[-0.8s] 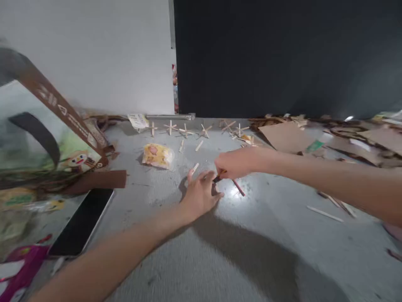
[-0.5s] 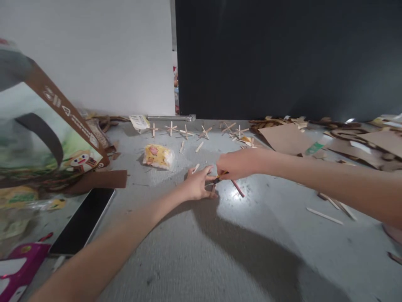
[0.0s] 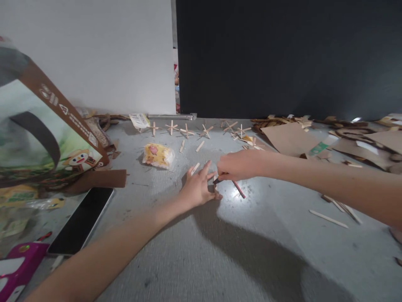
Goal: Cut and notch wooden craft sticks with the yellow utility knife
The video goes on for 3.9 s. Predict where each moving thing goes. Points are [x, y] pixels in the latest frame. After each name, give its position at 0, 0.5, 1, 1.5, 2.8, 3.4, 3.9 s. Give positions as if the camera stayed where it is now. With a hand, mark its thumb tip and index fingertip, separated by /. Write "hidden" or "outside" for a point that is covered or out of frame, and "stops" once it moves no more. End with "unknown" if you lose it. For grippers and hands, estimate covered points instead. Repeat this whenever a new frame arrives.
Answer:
yellow and black utility knife: [218, 180] [219, 180] [227, 177] [229, 176] [228, 183] [226, 187] [225, 185]
wooden craft stick: [215, 188] [213, 188] [210, 182] [207, 173] stops
left hand: [223, 197]/[215, 165] [221, 201]/[212, 162] [218, 196]/[215, 165] [216, 178]/[208, 155] [213, 179]/[210, 164] stops
right hand: [221, 178]/[234, 184] [221, 178]/[231, 182] [226, 177]/[235, 184] [226, 179]/[221, 181] [226, 185]/[218, 182] [225, 188]/[219, 188] [225, 186]/[217, 184]

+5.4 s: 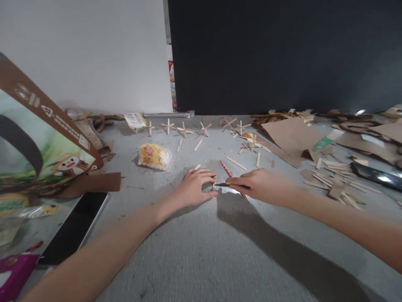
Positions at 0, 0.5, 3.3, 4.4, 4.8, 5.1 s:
yellow and black utility knife: [231, 185] [230, 186] [250, 179] [240, 194] [236, 194] [229, 193]
wooden craft stick: [214, 186] [213, 186] [218, 188] [221, 193] stops
left hand: [217, 194]/[218, 185] [218, 195]/[218, 185] [209, 199]/[215, 200] [223, 204]/[227, 180] [224, 205]/[227, 180] [227, 208]/[227, 179]
right hand: [233, 185]/[226, 186] [232, 186]/[227, 187] [251, 181]/[244, 177] [238, 195]/[235, 197] [238, 195]/[239, 202] [236, 190]/[242, 198]

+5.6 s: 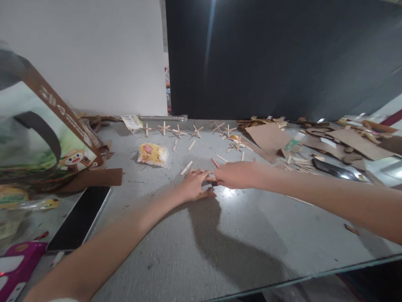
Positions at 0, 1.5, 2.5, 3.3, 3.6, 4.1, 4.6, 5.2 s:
yellow and black utility knife: [216, 183] [232, 183] [213, 181] [228, 178] [231, 178] [234, 174] [233, 183] [230, 186]
wooden craft stick: [210, 185] [212, 188] [208, 185] [206, 176] [208, 175] [212, 173] [213, 168] [211, 168]
left hand: [217, 194]/[217, 177] [213, 201]/[219, 173] [213, 198]/[213, 166] [208, 185]/[207, 177] [194, 180]/[202, 184] [211, 176]/[211, 179] [220, 175]/[212, 173] [219, 175]/[209, 172]
right hand: [223, 180]/[222, 186] [223, 182]/[236, 187] [221, 179]/[217, 185] [228, 179]/[221, 174] [231, 179]/[223, 176] [233, 177]/[226, 178] [231, 186]/[222, 178] [228, 188]/[218, 181]

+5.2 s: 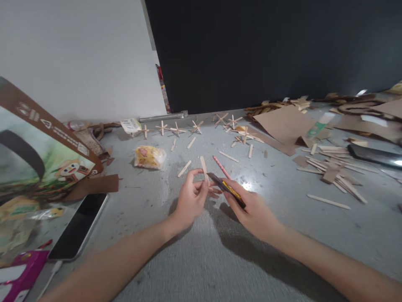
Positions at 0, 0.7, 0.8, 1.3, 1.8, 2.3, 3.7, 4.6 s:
yellow and black utility knife: [229, 190] [226, 191] [225, 192] [227, 190] [225, 191] [224, 191] [235, 183] [230, 186]
wooden craft stick: [205, 170] [204, 172] [204, 172] [207, 173] [205, 172] [205, 174] [212, 185] [211, 189]
left hand: [212, 179]/[204, 174] [215, 182]/[205, 171] [215, 183]/[205, 172] [209, 184]/[209, 169] [210, 186]/[209, 171] [210, 184]/[204, 166] [214, 194]/[216, 185] [214, 202]/[217, 181]
right hand: [226, 193]/[216, 184] [224, 196]/[214, 185] [222, 197]/[213, 185] [226, 195]/[212, 187] [222, 196]/[211, 192] [222, 195]/[211, 194] [233, 187]/[227, 183] [231, 187]/[223, 186]

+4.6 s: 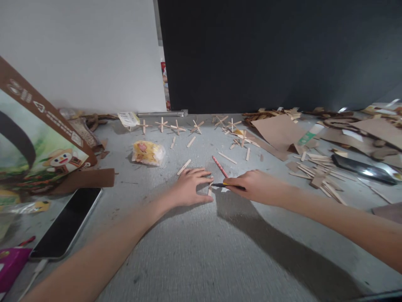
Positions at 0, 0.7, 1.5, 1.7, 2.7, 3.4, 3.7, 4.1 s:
yellow and black utility knife: [229, 186] [228, 186] [221, 184] [220, 184] [220, 183] [226, 185] [227, 178] [227, 183]

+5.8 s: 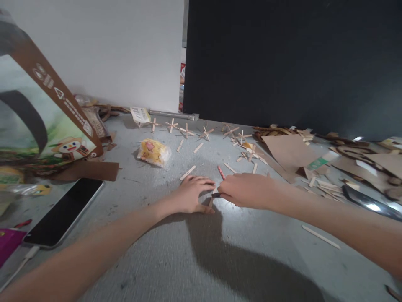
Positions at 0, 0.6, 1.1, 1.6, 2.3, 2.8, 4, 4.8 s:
yellow and black utility knife: [220, 195] [219, 195] [228, 184] [246, 198] [235, 201] [234, 203] [233, 200] [240, 209]
left hand: [219, 216]/[218, 190] [217, 217]/[217, 192] [209, 210]/[210, 180] [207, 192]/[212, 193] [216, 221]/[219, 203] stops
right hand: [226, 193]/[229, 198] [221, 193]/[225, 200] [233, 184]/[231, 190] [247, 198]/[238, 200] [236, 202]/[227, 200] [235, 205]/[227, 202] [231, 202]/[237, 216] [225, 204]/[238, 213]

